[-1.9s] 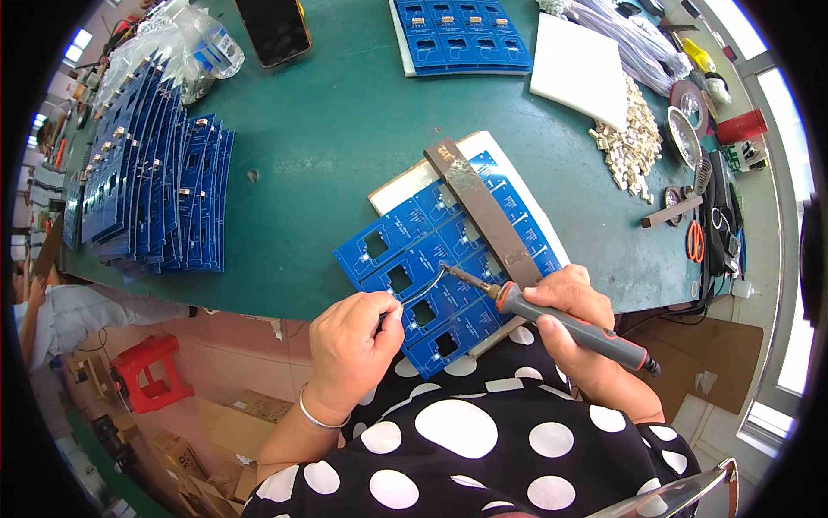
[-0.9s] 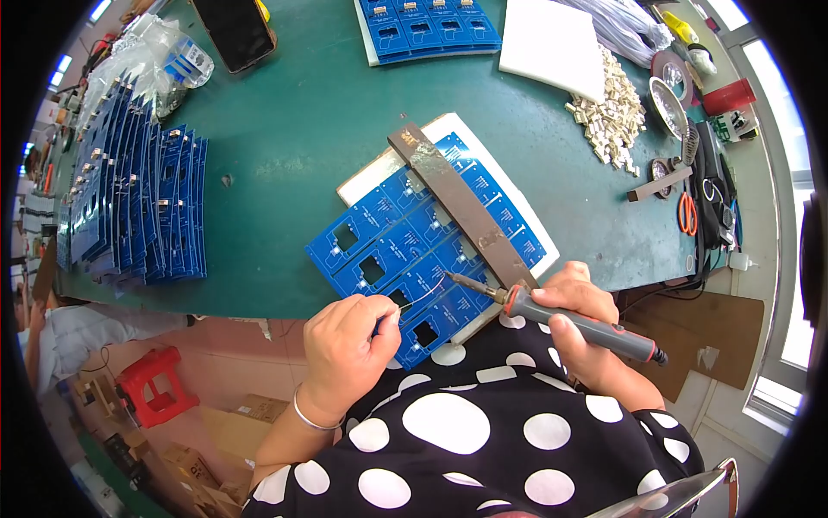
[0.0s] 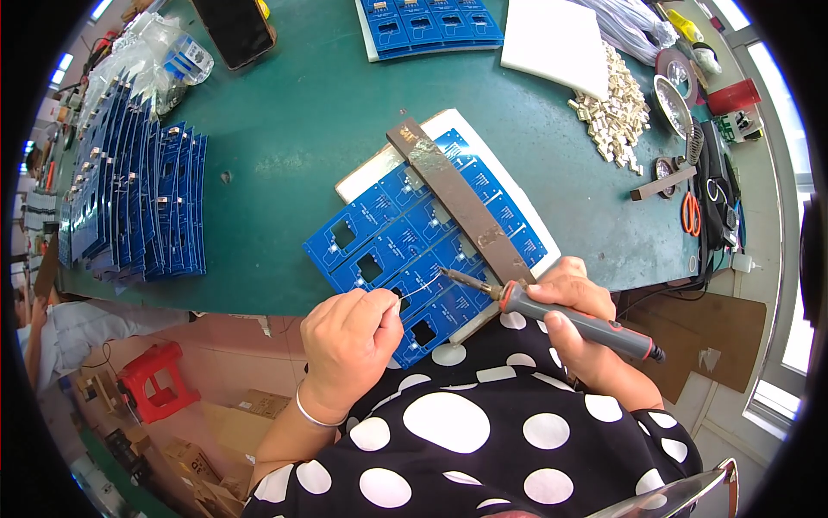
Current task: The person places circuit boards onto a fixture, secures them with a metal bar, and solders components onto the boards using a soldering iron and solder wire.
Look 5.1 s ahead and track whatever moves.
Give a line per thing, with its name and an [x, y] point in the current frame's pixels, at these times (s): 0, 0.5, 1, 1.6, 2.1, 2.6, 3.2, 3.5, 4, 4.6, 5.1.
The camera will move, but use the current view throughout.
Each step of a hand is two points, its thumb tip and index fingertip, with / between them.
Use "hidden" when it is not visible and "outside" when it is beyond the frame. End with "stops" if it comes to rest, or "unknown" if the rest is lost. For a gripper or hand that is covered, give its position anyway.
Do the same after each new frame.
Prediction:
gray and red soldering iron: [556, 315] [552, 307] [564, 313] [557, 327] [553, 324] [567, 330] [573, 342] [571, 339] [568, 334] [579, 344] [572, 350]
thin silver solder wire: [420, 290] [416, 280] [425, 296] [426, 300] [422, 296] [434, 306] [452, 311] [451, 309] [449, 302] [453, 312] [457, 320]
left hand: [387, 305]/[388, 305] [384, 297]/[387, 297] [390, 311]/[393, 310] [401, 315]/[402, 315] [400, 312]/[400, 309] [411, 318]/[414, 315] [431, 327]/[434, 328] [430, 324]/[433, 326] [427, 317]/[436, 317] [435, 332]/[438, 335] [437, 332]/[444, 334]
right hand: [538, 318]/[529, 293] [535, 311]/[526, 287] [546, 316]/[538, 296] [541, 331]/[532, 308] [538, 326]/[530, 304] [553, 333]/[544, 310] [558, 347]/[550, 324] [555, 344]/[549, 321] [553, 338]/[545, 316] [563, 345]/[555, 328] [558, 355]/[548, 334]

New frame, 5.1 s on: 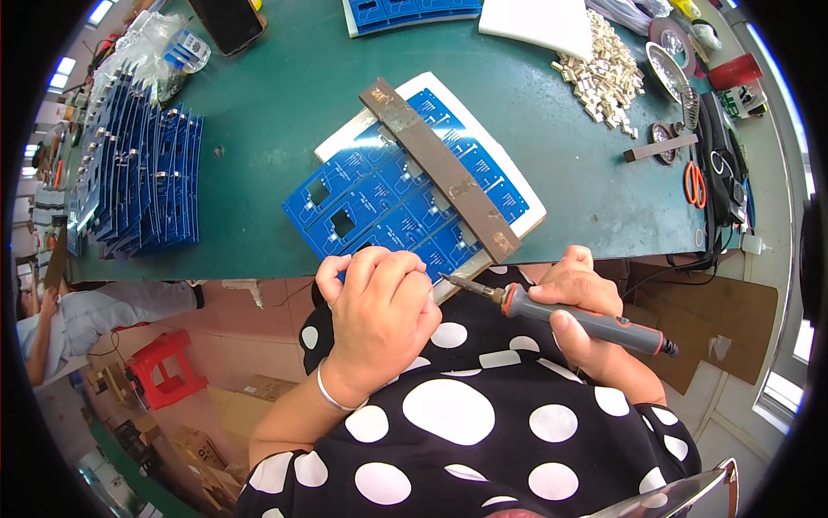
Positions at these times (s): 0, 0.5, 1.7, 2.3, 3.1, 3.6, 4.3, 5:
gray and red soldering iron: [560, 315] [557, 311] [514, 184] [599, 118] [554, 141] [547, 133] [566, 150] [556, 159]
thin silver solder wire: [436, 282] [437, 273] [354, 198] [414, 115] [424, 121] [422, 118] [420, 113] [429, 133]
left hand: [417, 295]/[421, 295] [419, 288]/[421, 287] [336, 205]/[331, 196] [385, 128]/[381, 124] [401, 140]/[400, 135] [406, 131]/[400, 128] [401, 121]/[399, 115] [407, 141]/[406, 135]
right hand: [544, 320]/[533, 297] [542, 316]/[530, 294] [483, 223]/[492, 196] [589, 122]/[571, 104] [536, 132]/[524, 126] [533, 126]/[517, 119] [544, 150]/[532, 133] [533, 157]/[521, 142]

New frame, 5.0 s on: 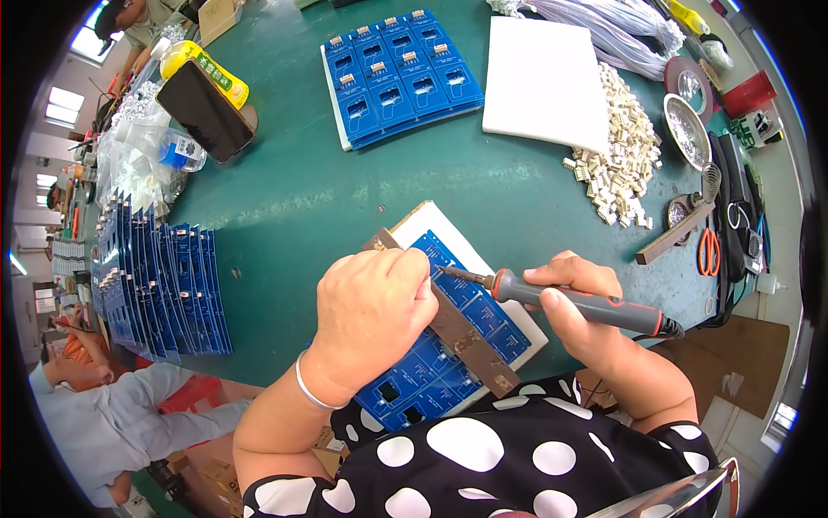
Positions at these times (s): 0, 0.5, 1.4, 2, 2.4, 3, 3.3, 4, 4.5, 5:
gray and red soldering iron: [559, 299] [554, 297] [586, 320] [579, 317] [578, 315] [577, 314] [572, 310] [588, 325] [579, 330] [574, 325]
thin silver solder wire: [435, 276] [443, 281] [458, 290] [457, 288] [457, 287] [456, 285] [455, 288] [454, 297] [460, 302] [454, 295]
left hand: [414, 284]/[412, 285] [415, 279]/[411, 282] [432, 300]/[433, 300] [438, 300]/[436, 301] [434, 299]/[434, 296] [436, 296]/[436, 294] [440, 288]/[436, 285] [435, 302]/[430, 303] [440, 309]/[438, 311] [444, 299]/[440, 302]
right hand: [536, 301]/[526, 279] [532, 298]/[522, 279] [573, 317]/[560, 297] [560, 318]/[553, 297] [563, 316]/[553, 294] [562, 314]/[550, 293] [553, 311]/[546, 290] [568, 326]/[560, 307] [560, 329]/[551, 307] [554, 325]/[549, 308]

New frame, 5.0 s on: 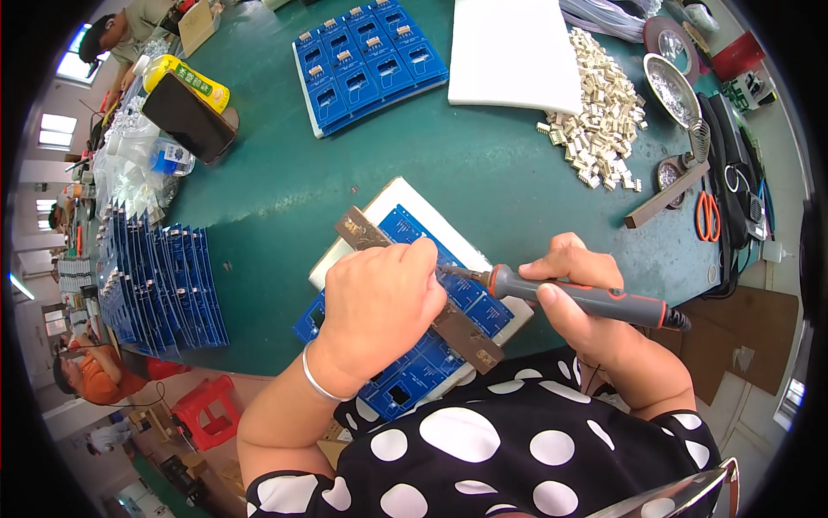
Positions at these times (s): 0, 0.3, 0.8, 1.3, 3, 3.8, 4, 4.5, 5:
gray and red soldering iron: [556, 294] [563, 301] [563, 300] [577, 307] [579, 315] [600, 321] [595, 327] [584, 330] [581, 327]
thin silver solder wire: [429, 269] [423, 265] [421, 277] [441, 279] [457, 281] [439, 291] [456, 298] [465, 304] [460, 277]
left hand: [422, 274]/[415, 277] [401, 272]/[400, 267] [404, 287]/[400, 287] [415, 294]/[410, 295] [437, 292]/[437, 292] [431, 297]/[426, 296] [434, 309]/[431, 311] [444, 310]/[439, 310] [437, 286]/[433, 285]
right hand: [534, 295]/[527, 276] [538, 301]/[533, 283] [541, 299]/[533, 283] [557, 310]/[553, 286] [559, 319]/[553, 298] [579, 323]/[572, 306] [579, 328]/[570, 308] [563, 332]/[557, 313] [556, 331]/[554, 311]

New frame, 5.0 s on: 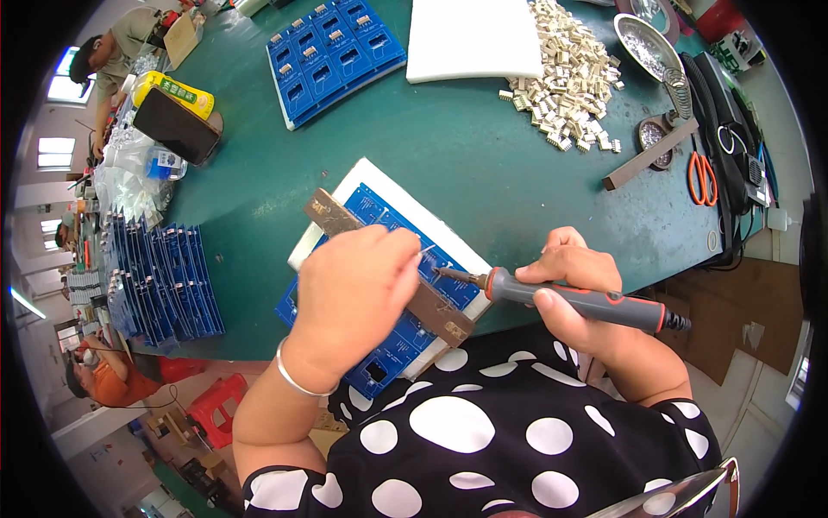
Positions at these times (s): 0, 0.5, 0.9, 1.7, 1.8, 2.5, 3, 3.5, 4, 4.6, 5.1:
gray and red soldering iron: [556, 297] [563, 299] [561, 294] [559, 276] [565, 280] [605, 293] [590, 312] [586, 309] [581, 303] [600, 304] [591, 325]
thin silver solder wire: [427, 250] [360, 265] [416, 273] [426, 268] [425, 264] [443, 284] [455, 299] [457, 291] [448, 296] [437, 302] [462, 307]
left hand: [404, 260]/[400, 259] [342, 280]/[339, 282] [400, 287]/[392, 289] [405, 274]/[400, 272] [402, 274]/[401, 268] [81, 323]/[71, 310] [433, 309]/[433, 308] [434, 300]/[435, 302] [433, 293]/[432, 294] [427, 310]/[426, 307] [439, 316]/[442, 316]
right hand: [528, 301]/[526, 280] [535, 299]/[529, 283] [536, 292]/[528, 276] [532, 278]/[521, 261] [537, 284]/[526, 267] [587, 294]/[575, 271] [567, 315]/[560, 293] [561, 314]/[555, 292] [556, 309]/[551, 286] [578, 305]/[568, 284] [569, 330]/[561, 310]

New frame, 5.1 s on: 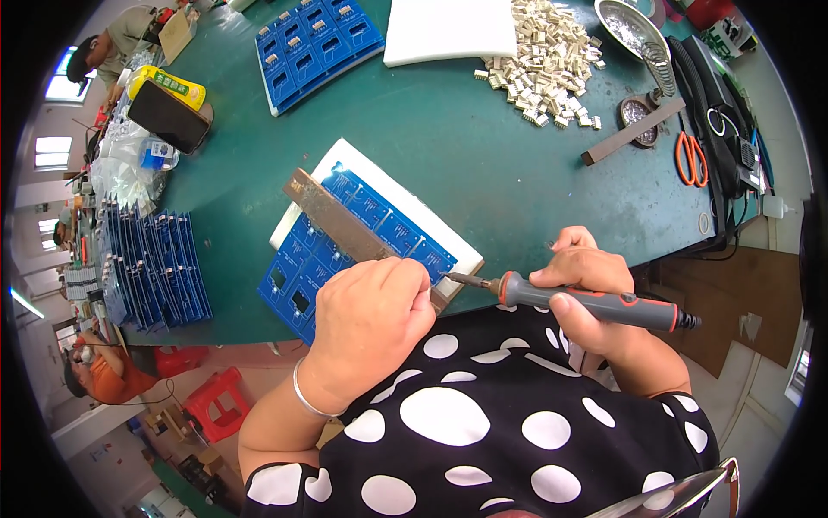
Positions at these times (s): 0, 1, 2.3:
gray and red soldering iron: [569, 300] [564, 296] [651, 122]
thin silver solder wire: [436, 284] [438, 278] [266, 349]
left hand: [414, 293]/[415, 292] [417, 286]/[418, 285] [229, 310]/[251, 322]
right hand: [545, 306]/[538, 285] [538, 301]/[533, 281] [674, 149]/[651, 134]

